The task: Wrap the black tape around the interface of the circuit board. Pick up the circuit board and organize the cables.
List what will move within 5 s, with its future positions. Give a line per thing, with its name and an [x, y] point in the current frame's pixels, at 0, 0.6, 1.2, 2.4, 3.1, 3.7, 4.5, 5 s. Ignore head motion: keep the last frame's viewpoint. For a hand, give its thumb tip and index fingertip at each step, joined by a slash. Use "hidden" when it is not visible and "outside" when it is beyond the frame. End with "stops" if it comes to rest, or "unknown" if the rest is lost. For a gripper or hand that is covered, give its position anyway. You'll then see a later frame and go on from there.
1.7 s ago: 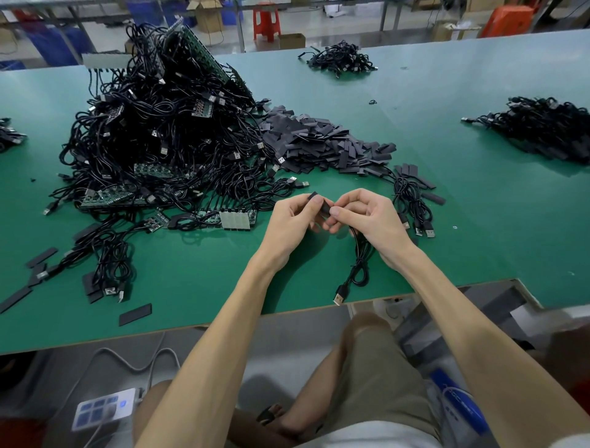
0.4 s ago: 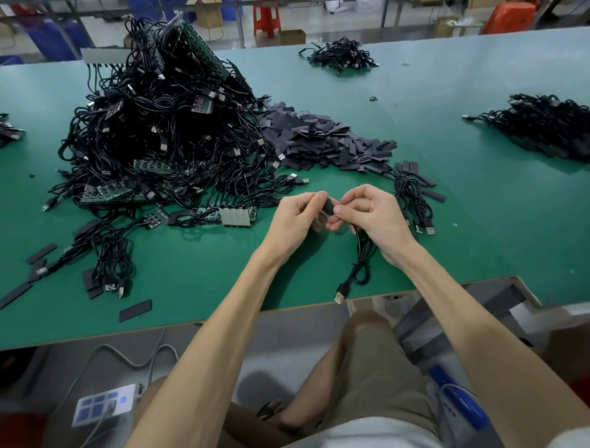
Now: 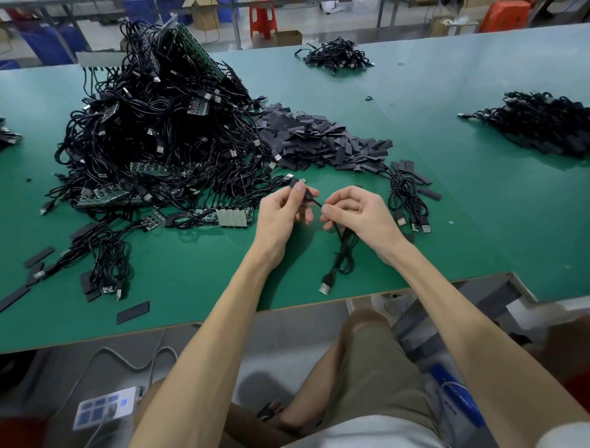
black USB cable with small circuit board: [344, 249] [347, 220] [343, 207] [403, 200] stops
flat black sleeve: [301, 190] [358, 160] [368, 162] hidden hidden hidden hidden hidden
circuit board strip with black cables: [233, 217] [233, 217] [233, 217] [237, 206] [307, 216] [311, 217] [312, 215] [317, 233]
left hand: [302, 186]/[316, 198] [335, 214]/[333, 216] [335, 214]/[334, 225] [257, 206]/[248, 192] [313, 216]/[309, 212] [317, 215]/[311, 212] [318, 214]/[314, 212] [317, 235]/[318, 231]
right hand: [323, 208]/[328, 206] [345, 191]/[344, 199] [346, 186]/[336, 198] [325, 216]/[319, 215] [318, 220]/[318, 212] [323, 222]/[327, 218] [326, 217]/[334, 215] [329, 203]/[333, 201]

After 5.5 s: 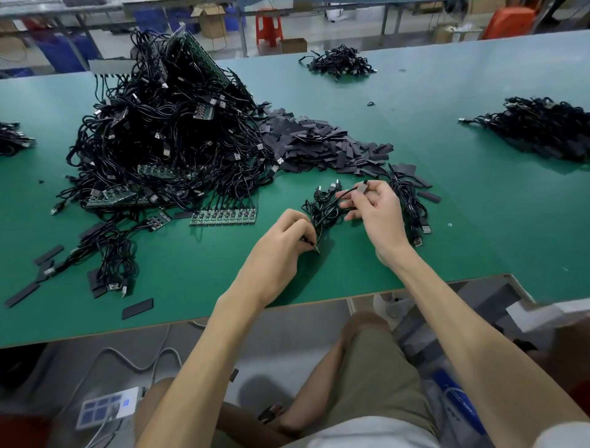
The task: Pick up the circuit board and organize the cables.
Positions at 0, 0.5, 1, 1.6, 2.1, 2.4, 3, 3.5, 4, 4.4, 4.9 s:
circuit board strip with black cables: [313, 240] [321, 240] [324, 241] [302, 235] [259, 228] [240, 237] [200, 247] stops
black USB cable with small circuit board: [339, 195] [338, 203] [332, 205] [351, 190] [352, 199] [348, 200] [346, 214] [340, 213] [333, 229] [327, 237] [328, 243]
left hand: [302, 243]/[309, 243] [331, 251]/[325, 249] [320, 250]/[329, 244] [293, 242]/[306, 229] [262, 235]/[263, 212] [325, 234]/[331, 219] [268, 208]/[264, 197] [282, 208]/[286, 198] [309, 214]/[309, 206] [308, 210]/[310, 189] [302, 213]/[306, 214]
right hand: [356, 190]/[356, 190] [357, 189]/[356, 187] [363, 181]/[360, 180] [396, 182]/[395, 181] [392, 182]/[391, 183] [391, 180]/[386, 180] [380, 183]/[379, 174] [368, 186]/[366, 182] [347, 194]/[342, 192] [328, 215]/[315, 212] [326, 213]/[321, 211]

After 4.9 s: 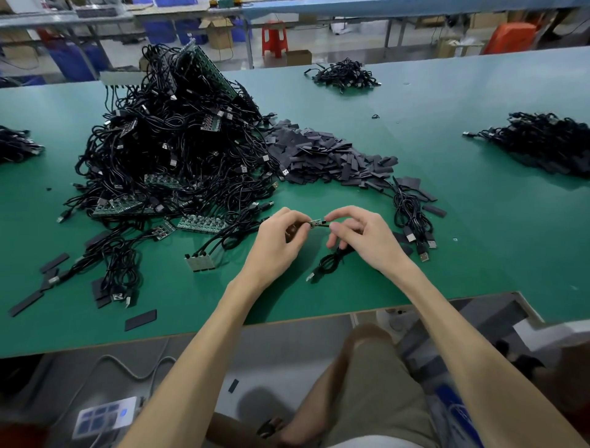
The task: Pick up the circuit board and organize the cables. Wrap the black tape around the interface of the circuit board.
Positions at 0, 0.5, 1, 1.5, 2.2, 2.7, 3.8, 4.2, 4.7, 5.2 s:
black USB cable with small circuit board: [333, 256] [350, 265] stops
flat black sleeve: hidden hidden hidden hidden hidden [306, 209] [308, 219] [312, 217] [315, 227] [309, 219]
left hand: [307, 225]/[311, 226] [307, 229]/[313, 228] [310, 215]/[311, 216] [355, 194]/[352, 174] [319, 200]/[322, 195] [301, 203]/[309, 194] [313, 227]/[313, 210] [312, 222]/[316, 214] [325, 233]/[326, 237] [311, 226]/[318, 216]
right hand: [331, 225]/[326, 223] [324, 231]/[327, 233] [326, 232]/[332, 237] [328, 235]/[336, 238] [326, 233]/[332, 238] [332, 221]/[339, 228] [334, 220]/[339, 230] [335, 218]/[334, 228] [328, 225]/[329, 233] [333, 218]/[333, 228]

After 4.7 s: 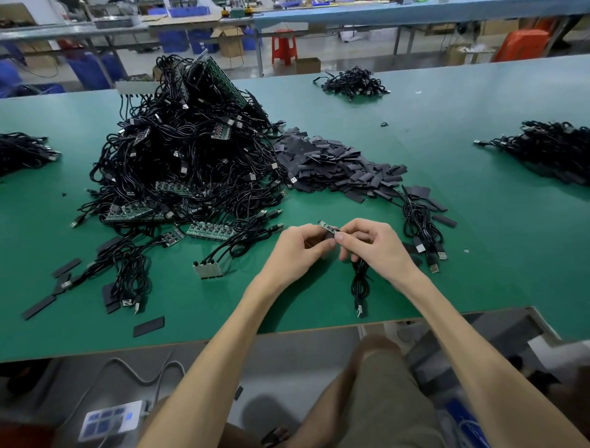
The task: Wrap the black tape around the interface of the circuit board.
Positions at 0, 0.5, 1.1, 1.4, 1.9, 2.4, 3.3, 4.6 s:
black USB cable with small circuit board: [360, 276] [360, 276] [366, 279] [368, 283] [369, 286] [373, 279] stops
left hand: [333, 242]/[334, 246] [319, 235]/[326, 225] [297, 242]/[320, 230] [295, 243]/[319, 230] [298, 239]/[322, 226] [305, 243]/[328, 230] [316, 237]/[327, 224] [325, 238]/[328, 228]
right hand: [336, 235]/[337, 243] [341, 228]/[341, 238] [341, 232]/[343, 243] [337, 237]/[342, 246] [336, 241]/[341, 248] [344, 230]/[348, 237] [348, 225]/[352, 234] [339, 233]/[343, 245]

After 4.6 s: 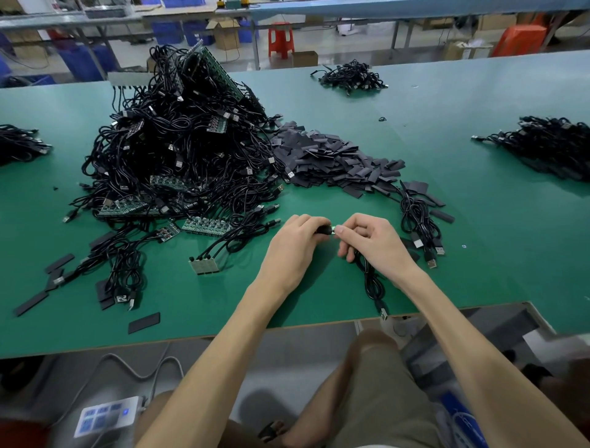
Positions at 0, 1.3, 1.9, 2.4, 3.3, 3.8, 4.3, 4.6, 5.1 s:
black USB cable with small circuit board: [371, 275] [371, 274] [373, 276] [373, 275] [372, 274] [358, 253] [353, 254] [361, 202] [410, 217]
flat black sleeve: [324, 230] [326, 229] [327, 233] [328, 228] [326, 224] [358, 192] [357, 192] [377, 148] hidden
left hand: [322, 234]/[326, 223] [323, 232]/[326, 225] [323, 238]/[331, 231] [321, 231]/[320, 221] [313, 220]/[312, 215] [346, 245]/[345, 241] [351, 246]/[345, 254] [356, 195]/[352, 210] [362, 202]/[373, 193]
right hand: [336, 229]/[341, 240] [341, 227]/[336, 239] [338, 232]/[335, 243] [341, 226]/[339, 237] [336, 229]/[335, 238] [363, 209]/[354, 209] [364, 207]/[356, 206] [353, 212]/[345, 216] [341, 236]/[336, 233]

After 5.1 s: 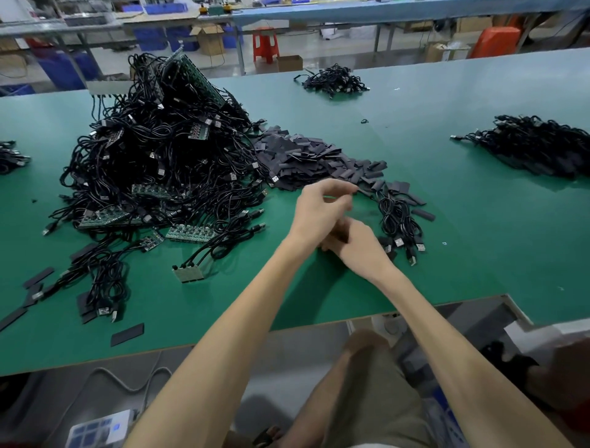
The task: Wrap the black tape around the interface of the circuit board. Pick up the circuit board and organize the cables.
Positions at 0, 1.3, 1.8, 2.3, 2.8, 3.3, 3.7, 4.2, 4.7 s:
circuit board strip with black cables: [193, 270] [249, 252] [300, 235] [305, 245] [304, 245] [302, 245] [303, 246] [300, 245] [258, 236]
left hand: [344, 203]/[355, 195] [254, 231]/[248, 227] [304, 246]/[293, 216] [308, 240]/[310, 238] [311, 245]/[309, 242] [310, 245]/[305, 245] [310, 247]/[305, 247] [306, 244]/[301, 247] [273, 228]/[268, 231]
right hand: [325, 238]/[320, 235] [322, 235]/[319, 231] [315, 240]/[314, 233] [315, 242]/[319, 237] [313, 246]/[318, 240] [313, 246]/[318, 242] [314, 249]/[320, 243] [312, 248]/[318, 246] [348, 212]/[353, 209]

